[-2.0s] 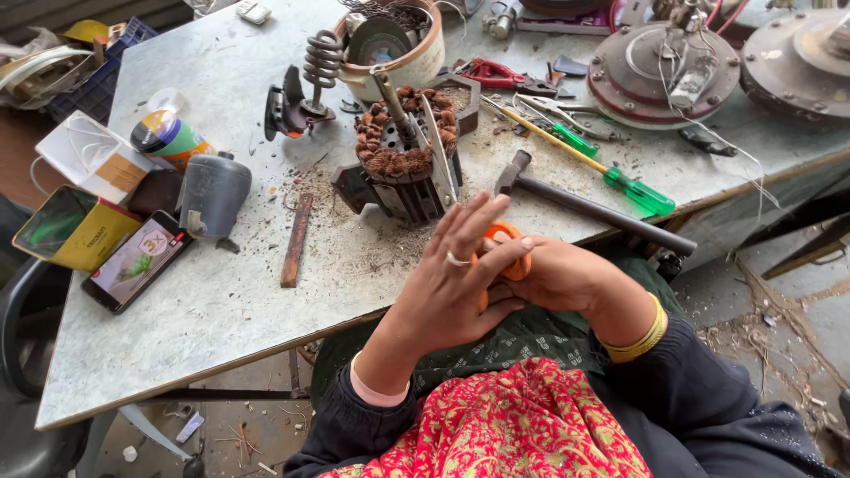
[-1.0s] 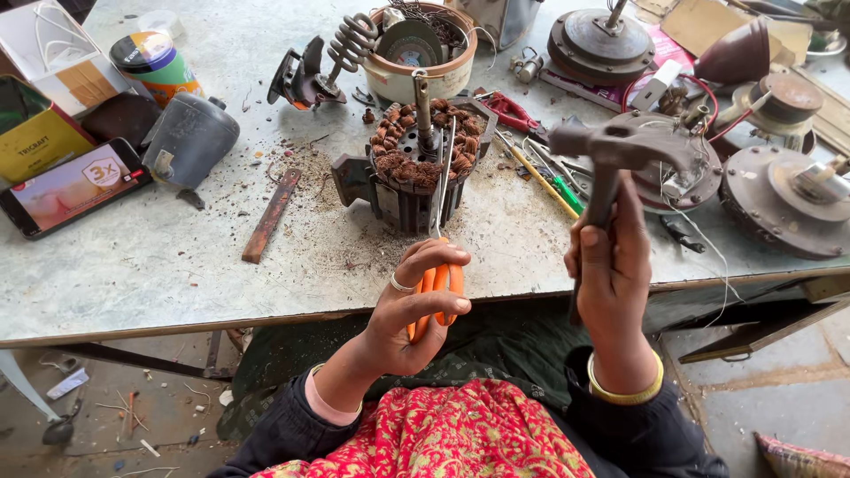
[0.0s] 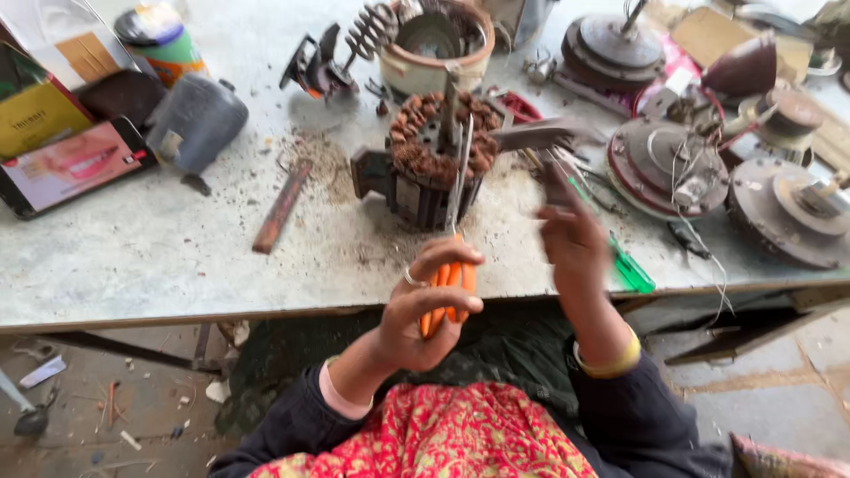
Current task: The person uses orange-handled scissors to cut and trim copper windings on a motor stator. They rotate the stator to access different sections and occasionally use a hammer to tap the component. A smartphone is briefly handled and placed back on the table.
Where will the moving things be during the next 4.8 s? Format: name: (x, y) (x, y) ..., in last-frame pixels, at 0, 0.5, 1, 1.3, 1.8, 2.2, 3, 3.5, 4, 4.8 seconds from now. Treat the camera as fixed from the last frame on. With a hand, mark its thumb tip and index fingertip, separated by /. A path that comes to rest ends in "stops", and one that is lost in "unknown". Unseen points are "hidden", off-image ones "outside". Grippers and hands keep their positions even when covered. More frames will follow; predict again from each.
orange-handled scissors: (452, 236) (450, 235) (445, 238) (418, 227) (441, 232) (477, 236) (475, 240) (465, 260) (493, 242) (473, 255)
claw hammer: (558, 186) (699, 190) (516, 190) (580, 180) (586, 253) (598, 258) stops
copper-wound motor stator: (445, 133) (445, 133) (445, 133) (445, 133) (445, 133) (445, 133) (454, 133) (466, 142) (463, 139) (463, 148)
left hand: (452, 306)/(476, 301) (451, 305)/(471, 298) (447, 300)/(454, 292) (398, 287)/(363, 253) (428, 293)/(407, 264) (522, 328)/(514, 252) (464, 98)/(457, 103) (472, 100)/(469, 107) (468, 98)/(465, 109) (466, 107)/(469, 105)
right hand: (559, 215)/(571, 177) (617, 207)/(605, 197) (541, 209)/(547, 173) (569, 210)/(580, 173) (546, 252)/(542, 231) (524, 273)/(487, 271) (478, 283)/(467, 288) (450, 301)/(449, 303) (539, 278)/(477, 296) (485, 289)/(468, 294)

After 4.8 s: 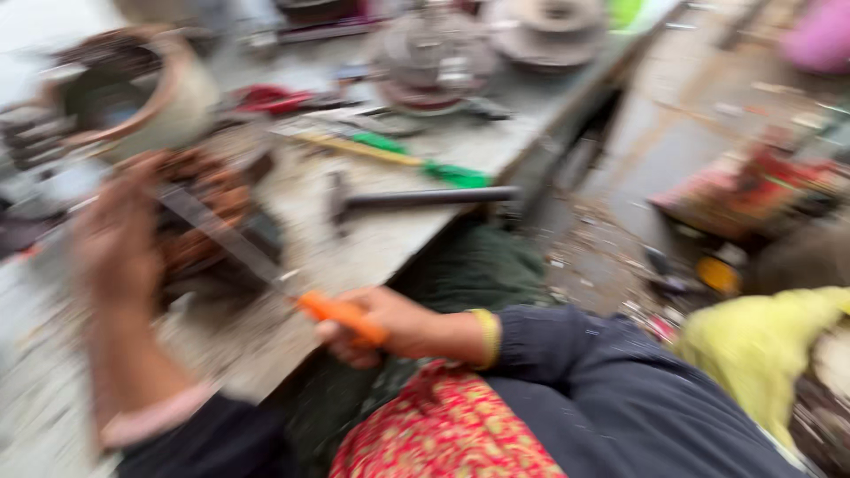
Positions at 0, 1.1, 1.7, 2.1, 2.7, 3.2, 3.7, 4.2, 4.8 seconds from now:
orange-handled scissors: (295, 295) (334, 299) (330, 288) (348, 270) (436, 164) (421, 135) (410, 140) stops
copper-wound motor stator: (189, 210) (193, 208) (192, 210) (196, 207) (192, 203) (190, 206) (183, 206) (167, 206) (176, 214)
left hand: (143, 173)/(158, 158) (139, 180)/(169, 168) (140, 186)/(169, 168) (131, 192)/(138, 160) (233, 218)/(124, 177) (197, 222)/(140, 185) (220, 243)/(137, 181) (209, 239)/(132, 186) (108, 225)/(95, 193)
right hand: (328, 317)/(322, 328) (342, 359)/(356, 339) (351, 349)/(380, 319) (373, 317)/(399, 289) (449, 202)/(469, 181) (430, 168)/(455, 145) (387, 154)/(389, 117) (229, 200)/(206, 196) (269, 173)/(246, 164)

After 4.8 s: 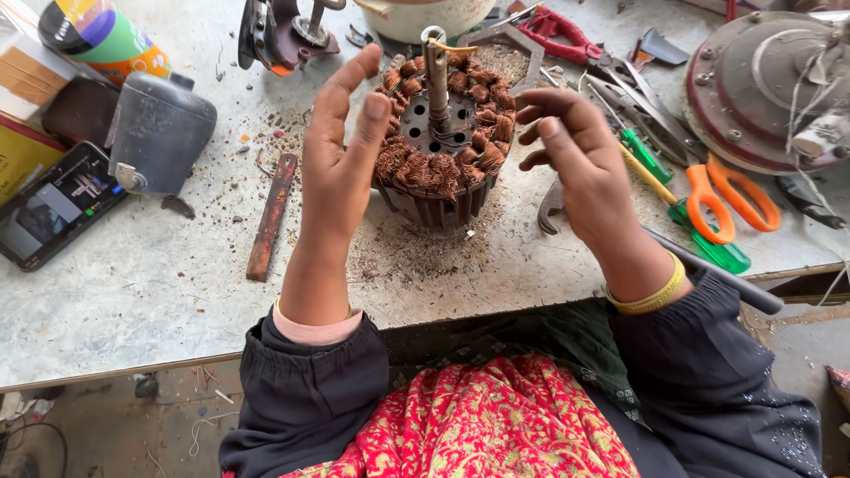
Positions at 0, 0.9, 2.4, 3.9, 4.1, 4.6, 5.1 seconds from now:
copper-wound motor stator: (441, 126) (435, 124) (479, 61) (466, 115) (464, 112) (451, 129) (418, 130)
left hand: (386, 110)/(379, 56) (422, 133)/(409, 74) (408, 48)/(424, 27) (403, 138)/(411, 114) (349, 113)/(362, 120) (425, 183)/(397, 54) (378, 208)/(376, 163)
right hand: (547, 125)/(529, 99) (529, 129)/(526, 113) (550, 118)/(555, 75) (536, 125)/(514, 91) (541, 118)/(520, 83) (539, 116)/(516, 92) (529, 141)/(511, 102)

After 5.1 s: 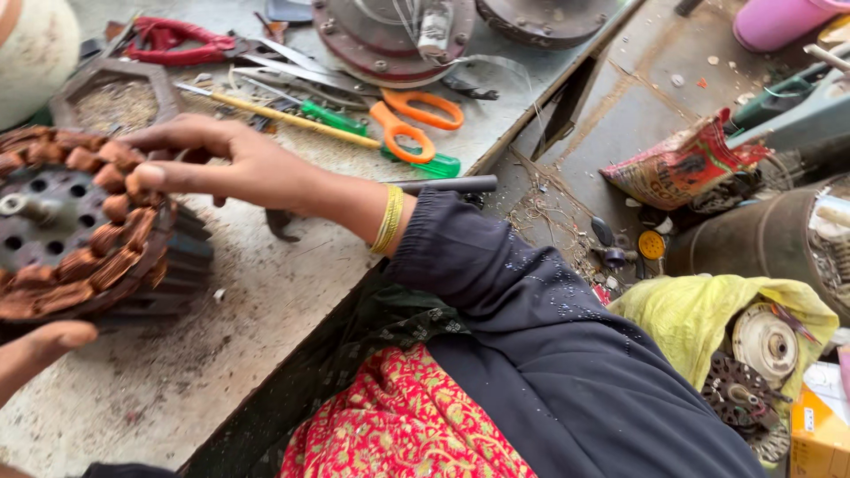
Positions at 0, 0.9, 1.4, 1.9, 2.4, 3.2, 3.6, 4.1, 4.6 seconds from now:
copper-wound motor stator: (60, 223) (45, 229) (17, 242) (33, 245) (1, 238) stops
left hand: (104, 323)/(66, 277) (86, 316)/(48, 318) (72, 334)/outside outside outside outside outside outside outside
right hand: (155, 180)/(125, 145) (155, 199)/(113, 147) (146, 187)/(106, 143) (146, 155)/(113, 148) (185, 123)/(158, 132) (219, 98)/(189, 122) (215, 87)/(183, 109) (213, 82)/(182, 105) (209, 86)/(177, 106)

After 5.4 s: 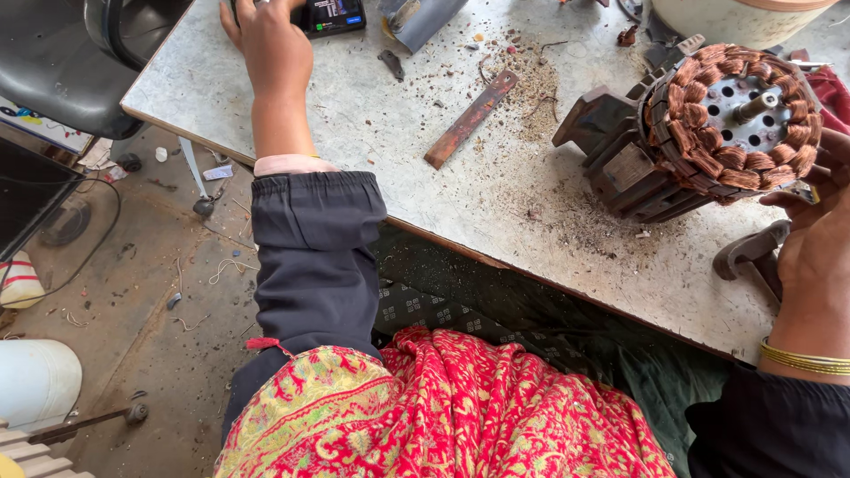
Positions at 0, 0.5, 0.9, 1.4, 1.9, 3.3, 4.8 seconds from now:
left hand: (280, 25)/outside (285, 23)/outside (311, 25)/outside (300, 16)/outside (308, 3)/outside (342, 11)/outside (324, 32)/(351, 16)
right hand: outside/(806, 157) outside/(808, 160) (849, 178)/(805, 162) (845, 180)/(808, 160) outside/(808, 165) outside/(803, 161) (834, 182)/(796, 168)

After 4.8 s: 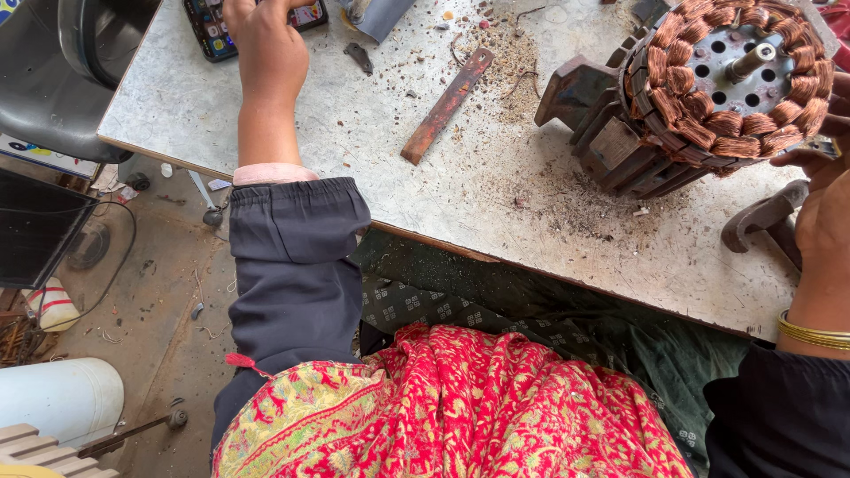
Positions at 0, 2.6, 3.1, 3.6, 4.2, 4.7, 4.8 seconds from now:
right hand: outside/(815, 114) outside outside outside/(842, 98) outside/(826, 90) outside/(833, 89) outside/(834, 91)

